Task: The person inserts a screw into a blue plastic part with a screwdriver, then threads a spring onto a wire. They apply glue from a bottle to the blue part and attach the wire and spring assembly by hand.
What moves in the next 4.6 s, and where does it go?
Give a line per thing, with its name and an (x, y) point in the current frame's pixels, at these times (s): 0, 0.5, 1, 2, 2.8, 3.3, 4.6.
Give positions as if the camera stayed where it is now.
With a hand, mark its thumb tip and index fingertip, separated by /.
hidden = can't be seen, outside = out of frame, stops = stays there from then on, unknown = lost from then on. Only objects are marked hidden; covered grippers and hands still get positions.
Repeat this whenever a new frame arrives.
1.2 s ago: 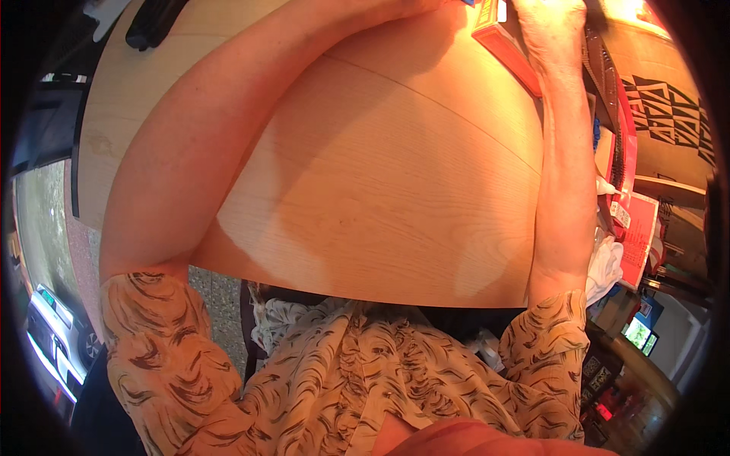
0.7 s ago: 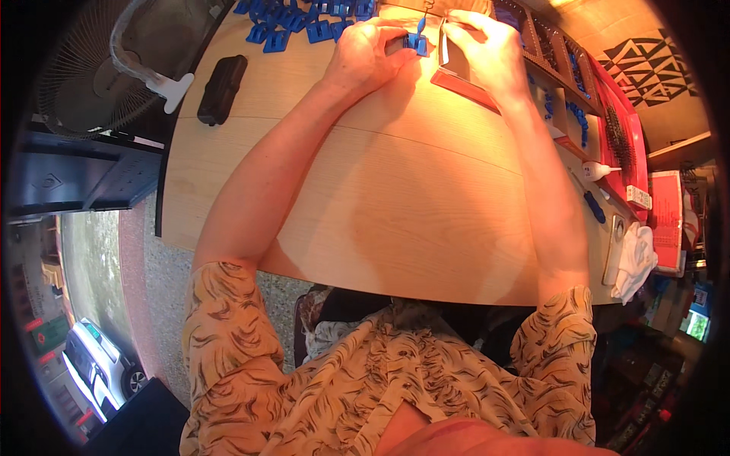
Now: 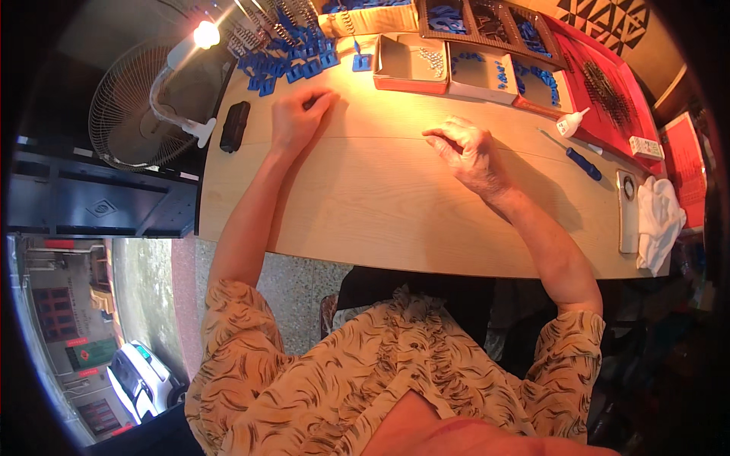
blue plastic part with wire and spring: (362, 59) (362, 59) (365, 58) (356, 60) (360, 57) (296, 97) (264, 96)
left hand: (327, 95)/(324, 94) (300, 105)/(301, 120) (364, 63)/(352, 48) (366, 56)/(366, 51) (372, 58)/(371, 53) (277, 119)/(277, 112) (265, 130)/(266, 126)
right hand: (431, 139)/(431, 133) (431, 143)/(429, 137) (389, 20)/(390, 12) outside outside (293, 43)/(289, 36) (289, 30)/(284, 30)

